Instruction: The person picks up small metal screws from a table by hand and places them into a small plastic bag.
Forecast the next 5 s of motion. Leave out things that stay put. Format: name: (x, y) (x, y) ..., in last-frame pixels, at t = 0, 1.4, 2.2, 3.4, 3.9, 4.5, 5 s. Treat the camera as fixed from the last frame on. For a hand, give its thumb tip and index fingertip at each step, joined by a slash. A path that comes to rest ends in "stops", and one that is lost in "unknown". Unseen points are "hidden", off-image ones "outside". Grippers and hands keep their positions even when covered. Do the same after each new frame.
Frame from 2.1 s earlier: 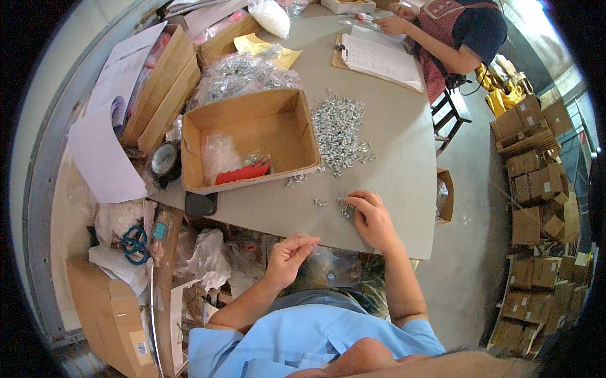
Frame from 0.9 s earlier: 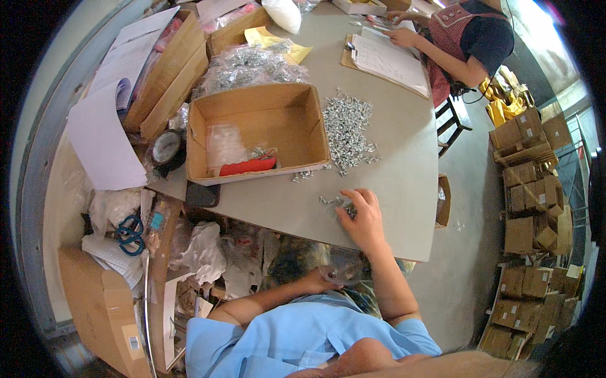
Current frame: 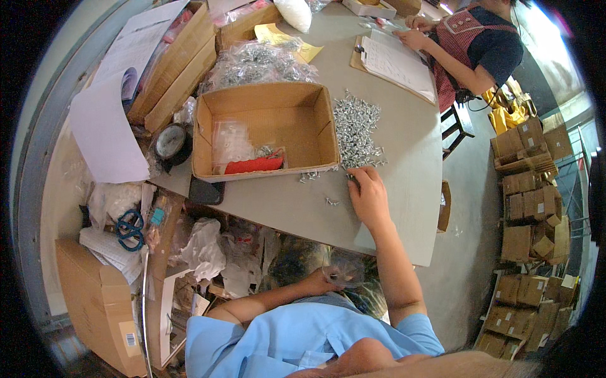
small clear plastic bag: (333, 279) (337, 277) (333, 279) (332, 278) (330, 278) (325, 276) (318, 272)
left hand: (341, 290)/(340, 280) (344, 287)/(343, 278) (343, 287)/(342, 276) (344, 288)/(339, 280) (341, 288)/(336, 281) (341, 282)/(332, 278) (336, 279)/(329, 274)
right hand: (354, 181)/(353, 172) (369, 180)/(369, 160) (366, 228)/(371, 206) (353, 237)/(353, 229) (355, 234)/(354, 229) (346, 210)/(348, 201) (350, 260)/(351, 254)

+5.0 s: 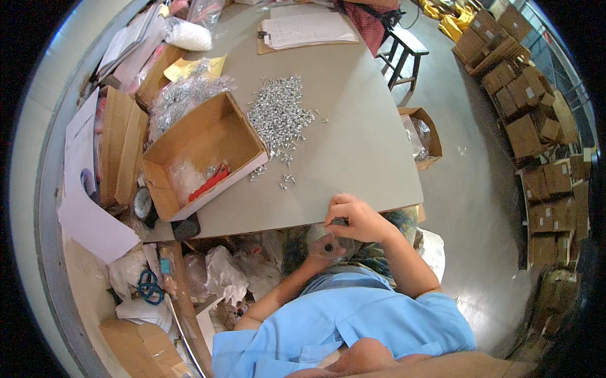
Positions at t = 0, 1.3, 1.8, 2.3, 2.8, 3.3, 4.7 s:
small clear plastic bag: (328, 251) (317, 269) (224, 139) (219, 163) hidden hidden hidden
small clear plastic bag: hidden hidden hidden hidden (176, 151) (298, 244) (298, 266)
left hand: (343, 251)/(336, 249) (318, 275)/(315, 273) (209, 142)/(207, 145) (183, 167)/(182, 159) (173, 145)/(174, 141) (286, 240)/(277, 240) (302, 260)/(300, 259)
right hand: (332, 231)/(331, 225) (327, 282)/(329, 276) (362, 256)/(366, 252) (356, 234)/(359, 230) (273, 204)/(262, 182) (320, 197)/(319, 164) (336, 193)/(327, 176)

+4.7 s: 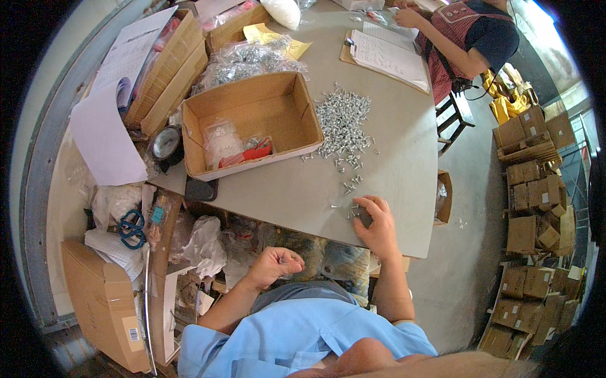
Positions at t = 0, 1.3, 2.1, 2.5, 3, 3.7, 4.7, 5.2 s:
small clear plastic bag: (294, 270) (332, 272) (333, 272) (332, 270) (332, 272) (332, 270) (324, 270) (302, 260)
left hand: (301, 267)/(299, 266) (339, 281)/(336, 271) (340, 282)/(336, 273) (340, 281)/(336, 272) (340, 283)/(337, 273) (340, 282)/(335, 270) (335, 278)/(330, 270) (314, 278)/(318, 254)
right hand: (359, 220)/(359, 201) (356, 231)/(355, 226) (358, 215)/(359, 210) (358, 164)/(360, 159) (357, 239)/(355, 234) (353, 192)/(353, 187) (346, 244)/(348, 240) (314, 278)/(312, 269)

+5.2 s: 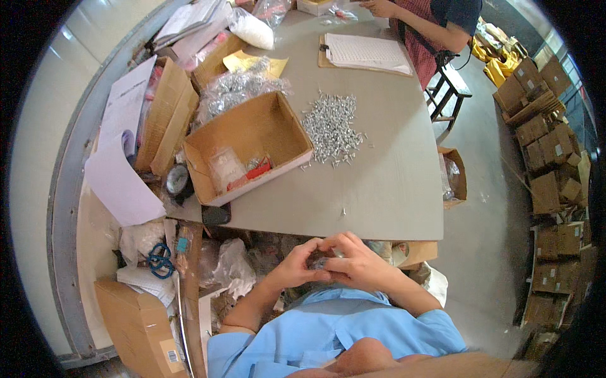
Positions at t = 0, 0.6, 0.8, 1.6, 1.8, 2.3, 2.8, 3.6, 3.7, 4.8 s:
small clear plastic bag: (320, 263) (334, 254) (261, 157) (256, 164) hidden hidden hidden hidden hidden hidden
small clear plastic bag: hidden hidden hidden (228, 161) (238, 177) (315, 264) (322, 271) (348, 269) stops
left hand: (331, 277)/(333, 254) (327, 238)/(323, 238) (247, 152)/(247, 156) (227, 155)/(224, 152) (245, 171)/(240, 173) (317, 253)/(315, 252) (324, 268)/(325, 265) (362, 277)/(355, 272) stops
right hand: (331, 277)/(328, 269) (346, 251)/(348, 247) (363, 210)/(365, 203) (346, 217)/(347, 185) (362, 227)/(369, 191) (371, 231)/(373, 202) (379, 218)/(377, 202) (374, 239)/(372, 227) (374, 232)/(372, 218) (363, 221)/(356, 211)

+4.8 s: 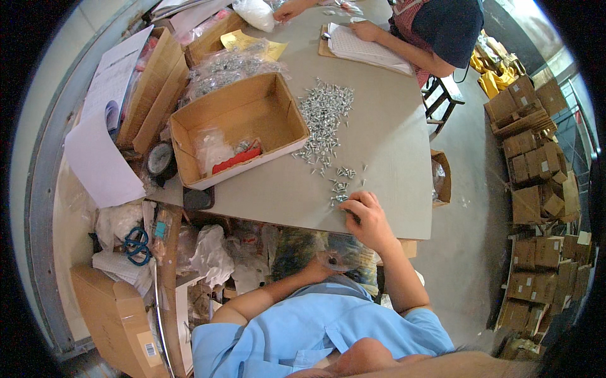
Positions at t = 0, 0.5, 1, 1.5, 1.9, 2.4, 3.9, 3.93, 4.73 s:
small clear plastic bag: (331, 265) (332, 264) (333, 264) (333, 264) (333, 265) (333, 263) (298, 258) (300, 254) (273, 154)
left hand: (345, 270)/(338, 265) (347, 269)/(339, 267) (348, 272)/(340, 265) (347, 271)/(339, 266) (348, 270)/(339, 266) (348, 270)/(338, 266) (313, 275)/(315, 251) (312, 270)/(312, 248) (267, 164)/(264, 164)
right hand: (352, 216)/(345, 205) (354, 217)/(357, 208) (361, 215)/(362, 206) (346, 209)/(350, 196) (346, 225)/(347, 216) (338, 203)/(337, 192) (312, 273)/(308, 265) (313, 270)/(311, 262) (345, 240)/(351, 234)

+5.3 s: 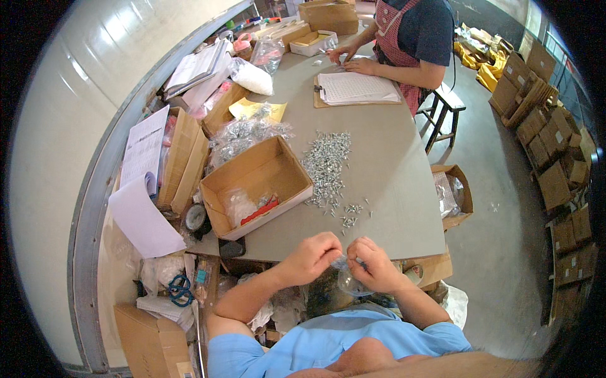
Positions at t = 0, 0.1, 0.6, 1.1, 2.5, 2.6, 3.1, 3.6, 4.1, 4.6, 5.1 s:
small clear plastic bag: (342, 262) (328, 244) (262, 203) hidden hidden hidden hidden hidden hidden hidden hidden
small clear plastic bag: hidden hidden hidden (237, 192) (335, 296) (343, 298) (364, 292) stops
left hand: (338, 251)/(334, 249) (320, 228)/(317, 230) (240, 205)/(239, 199) (233, 187)/(233, 186) (338, 296)/(336, 295) (351, 302)/(347, 298) (375, 300)/(370, 293) stops
right hand: (352, 261)/(354, 258) (357, 258)/(360, 254) (385, 235)/(378, 218) (366, 241)/(352, 223) (371, 235)/(371, 227) (371, 234)/(371, 227) (364, 240)/(359, 232) (367, 254)/(362, 247) (358, 240)/(353, 231) (365, 250)/(362, 243) (359, 227)/(356, 219)

